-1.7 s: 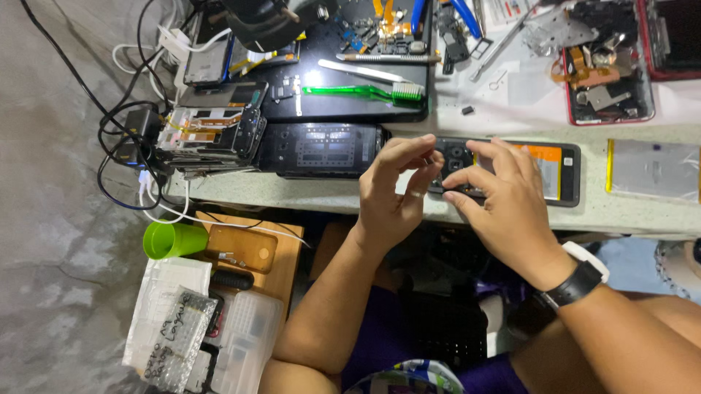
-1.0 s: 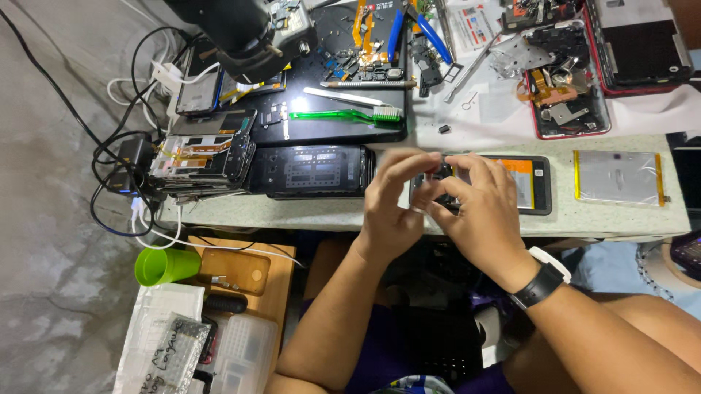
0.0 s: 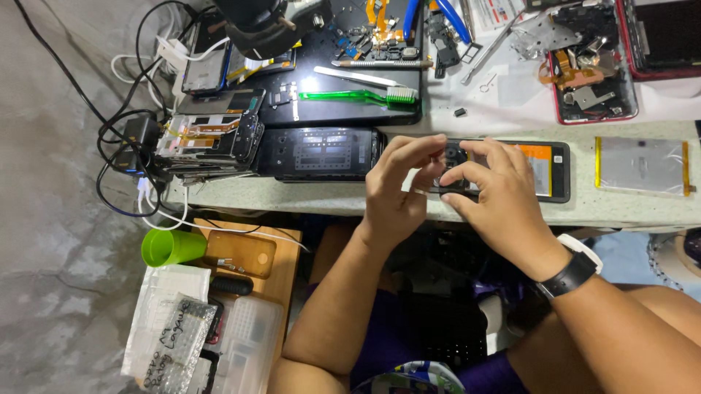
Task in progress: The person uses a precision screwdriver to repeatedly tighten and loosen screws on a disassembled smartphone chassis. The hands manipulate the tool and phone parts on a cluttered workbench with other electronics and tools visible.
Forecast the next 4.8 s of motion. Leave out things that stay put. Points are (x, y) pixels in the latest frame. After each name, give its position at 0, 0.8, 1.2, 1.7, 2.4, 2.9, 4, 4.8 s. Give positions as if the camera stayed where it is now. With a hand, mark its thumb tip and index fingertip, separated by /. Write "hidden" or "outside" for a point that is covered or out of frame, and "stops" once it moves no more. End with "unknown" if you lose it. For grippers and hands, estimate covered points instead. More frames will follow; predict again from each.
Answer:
silver precision screwdriver with red cap: (440, 161) (430, 159) (440, 158) (446, 160) (429, 158) (380, 148) (414, 165) (429, 164)
left hand: (436, 160)/(439, 134) (442, 159)/(429, 128) (452, 172)/(441, 132) (447, 167)/(446, 135) (442, 164)/(429, 129) (393, 151)/(347, 131) (425, 173)/(396, 145) (447, 168)/(417, 140)

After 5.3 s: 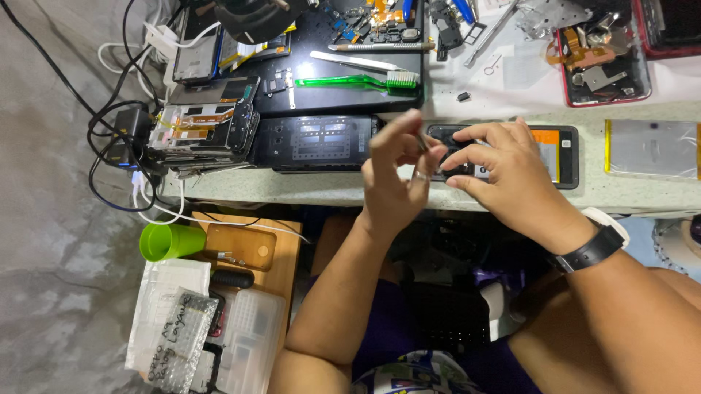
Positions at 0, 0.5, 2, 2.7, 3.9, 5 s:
silver precision screwdriver with red cap: (423, 143) (397, 131) (444, 11) (435, 20) (496, 45) (439, 26)
left hand: (440, 149)/(411, 114) (415, 125)/(360, 101) (444, 12)/outside (455, 19)/outside (510, 58)/(490, 9) (461, 35)/(399, 12)
right hand: (451, 184)/(450, 170) (450, 170)/(456, 158) (514, 49)/(509, 35) (496, 60)/(493, 41) (507, 83)/(519, 70) (517, 58)/(515, 56)

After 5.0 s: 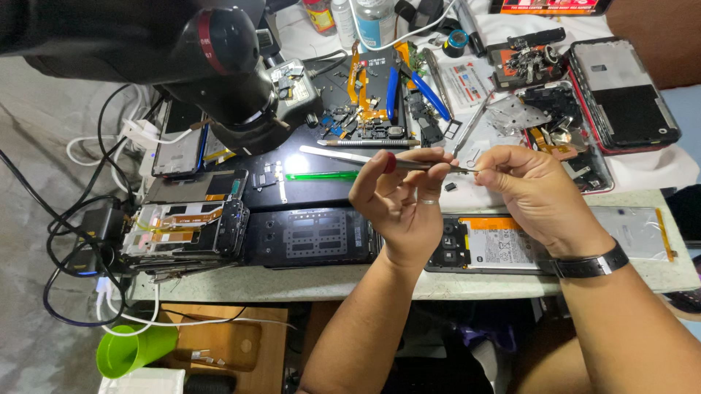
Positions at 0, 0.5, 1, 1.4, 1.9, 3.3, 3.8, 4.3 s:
silver precision screwdriver with red cap: (423, 165) (428, 165) (424, 149) (413, 146) (385, 255) (428, 278) (426, 268) (438, 263)
left hand: (441, 169)/(387, 156) (449, 171)/(398, 154) (444, 160)/(384, 131) (439, 156)/(373, 128) (397, 262)/(360, 240) (427, 279)/(430, 263) (431, 257)/(425, 237) (434, 262)/(444, 242)
right hand: (484, 175)/(482, 172) (480, 179)/(480, 176) (484, 171)/(483, 164) (510, 157)/(507, 154) (438, 283)/(429, 256) (432, 286)/(423, 271) (424, 276)/(431, 267) (423, 273)/(433, 260)

